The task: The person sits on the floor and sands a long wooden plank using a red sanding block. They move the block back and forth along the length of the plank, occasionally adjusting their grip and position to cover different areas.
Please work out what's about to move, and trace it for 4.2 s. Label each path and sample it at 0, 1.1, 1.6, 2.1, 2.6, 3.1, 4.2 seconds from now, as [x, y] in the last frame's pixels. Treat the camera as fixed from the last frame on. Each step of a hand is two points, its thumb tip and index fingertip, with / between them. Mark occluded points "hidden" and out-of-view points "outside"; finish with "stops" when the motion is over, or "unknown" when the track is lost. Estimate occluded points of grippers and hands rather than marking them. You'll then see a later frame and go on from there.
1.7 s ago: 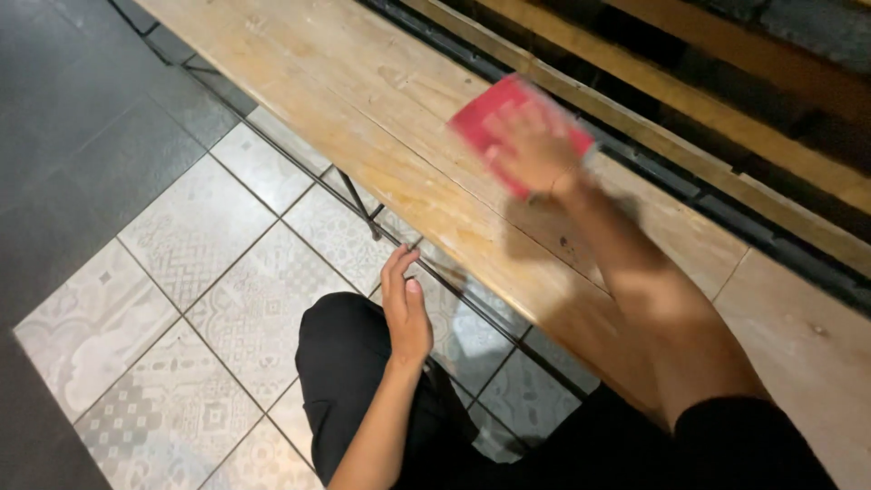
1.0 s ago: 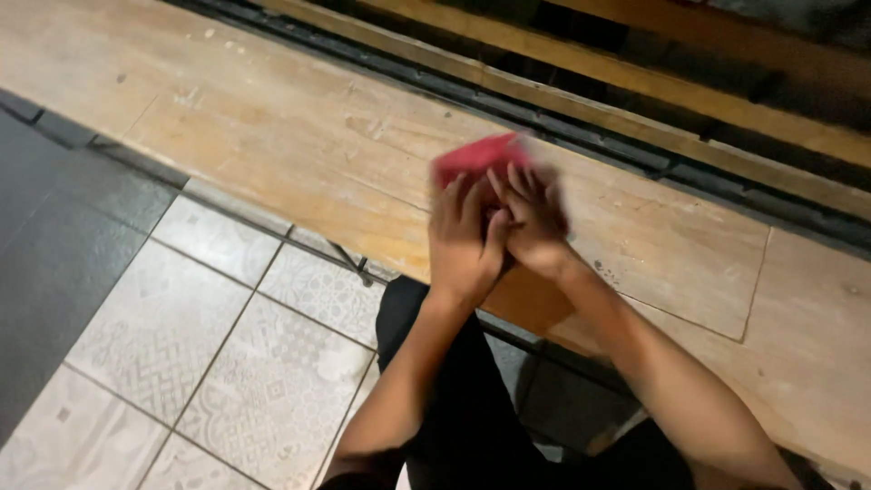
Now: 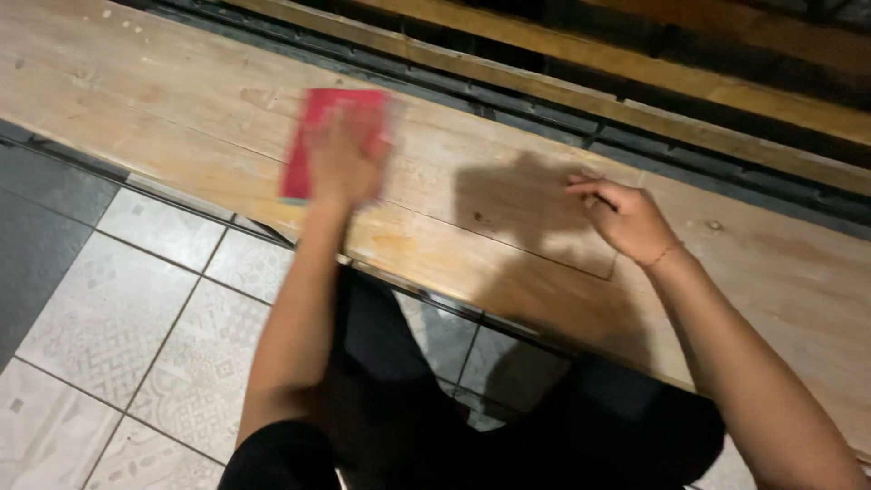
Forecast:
folded red cloth pad: [340, 147] [458, 243] [255, 136] [240, 80] [490, 274] [404, 156] [325, 144]
left hand: [392, 144]/[377, 118] [497, 264]/[487, 213] [304, 143]/[295, 116] [291, 83]/[288, 67] [483, 336]/[526, 307] [427, 192]/[453, 166] [375, 158]/[372, 120]
right hand: [581, 204]/[566, 191] [641, 197]/[628, 190] [622, 196]/[620, 191] [573, 220]/[579, 188] [600, 238]/[603, 224] [590, 229]/[604, 222] [647, 257]/[631, 252]

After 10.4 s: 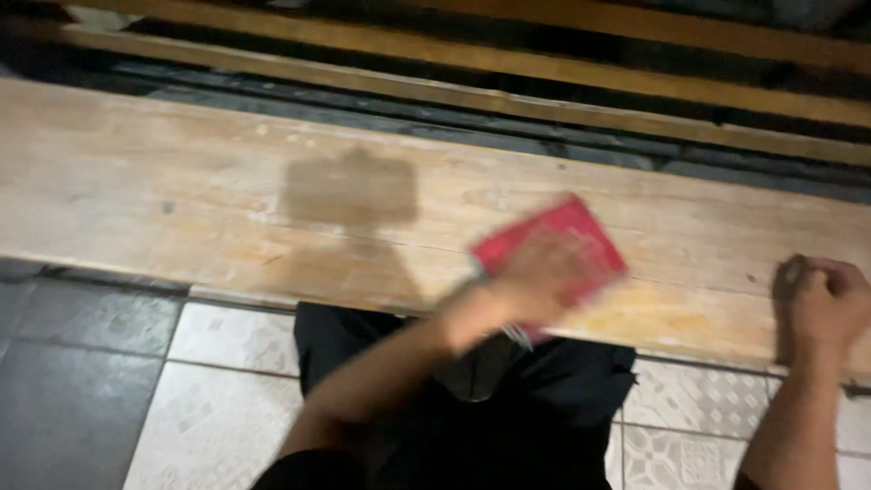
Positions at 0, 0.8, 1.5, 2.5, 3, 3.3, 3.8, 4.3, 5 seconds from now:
folded red cloth pad: [548, 264] [594, 235] [537, 256] [65, 200] [268, 220] [77, 152] [386, 197] [565, 249] [616, 218]
left hand: [580, 297]/[608, 263] [626, 259]/[636, 232] [583, 272]/[582, 253] [147, 196]/[119, 164] [304, 243]/[317, 206] [139, 129]/[103, 101] [422, 238]/[433, 188] [601, 279]/[607, 244] [658, 258]/[671, 213]
right hand: [815, 277]/[805, 263] [849, 265]/[844, 253] [708, 258]/[699, 247] unknown

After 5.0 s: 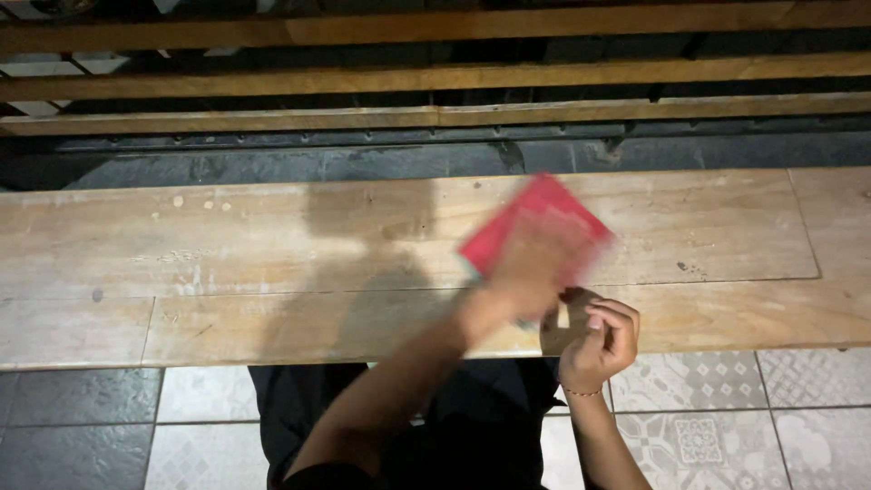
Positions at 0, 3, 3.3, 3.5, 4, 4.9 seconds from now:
folded red cloth pad: [536, 245] outside [292, 274] [267, 275] [356, 215] [206, 241]
left hand: [577, 282]/[588, 235] [38, 203]/[12, 193] [320, 300]/[341, 255] [300, 306]/[319, 254] [401, 221]/[397, 187] [265, 242]/[238, 207]

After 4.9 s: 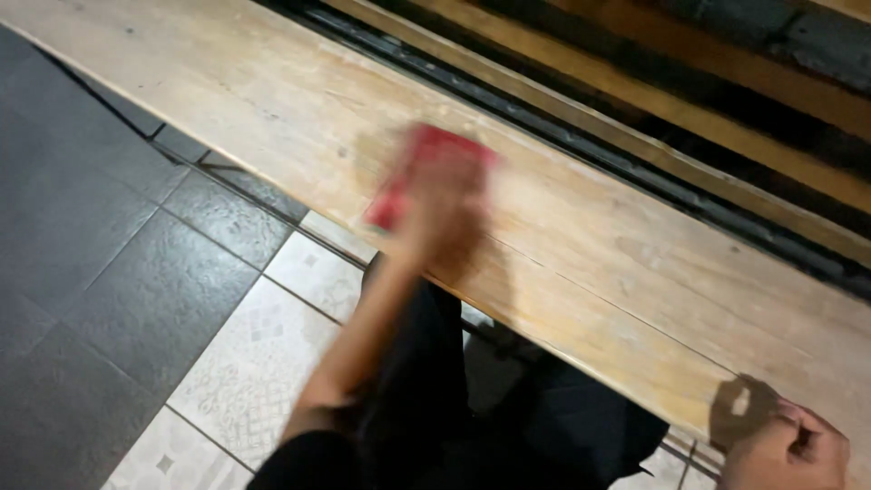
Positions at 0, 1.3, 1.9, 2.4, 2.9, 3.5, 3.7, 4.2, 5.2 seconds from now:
folded red cloth pad: [431, 186] [369, 114] [674, 356] [584, 327] [605, 321] [688, 366] [809, 420] [693, 408] outside
left hand: [475, 212]/[474, 171] [419, 123]/[414, 92] [612, 292]/[632, 256] [494, 285]/[498, 261] [498, 289]/[499, 263] [508, 285]/[504, 261] [514, 289]/[508, 272] [505, 275]/[502, 264] [515, 265]/[485, 286]
right hand: [785, 433]/[781, 408] [780, 445]/[791, 447] [647, 334]/[701, 311] [547, 341]/[560, 285] [583, 346]/[585, 287] [648, 385]/[674, 323] [738, 440]/[755, 382] [637, 418]/[661, 366] outside

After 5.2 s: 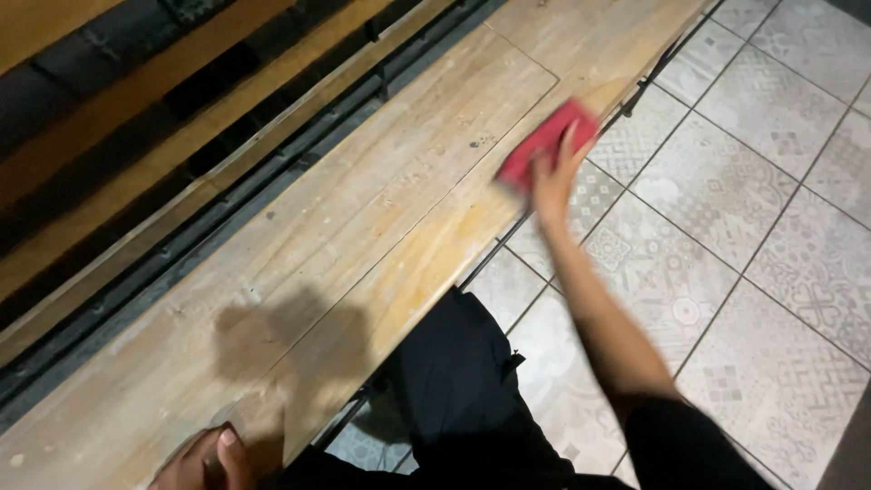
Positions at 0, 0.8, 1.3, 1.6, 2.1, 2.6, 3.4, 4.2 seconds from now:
folded red cloth pad: [547, 151] [448, 235] [342, 330] [341, 202] [184, 327] [68, 411] outside [445, 162]
left hand: [223, 429]/[244, 463] [211, 454]/[216, 457] [226, 452]/[220, 454] outside/[202, 483] outside outside outside outside
right hand: [538, 155]/[576, 122] [417, 267]/[405, 202] [340, 372]/[295, 333] [311, 234]/[294, 196] [156, 374]/[111, 345] [32, 482]/outside outside [415, 182]/[410, 139]

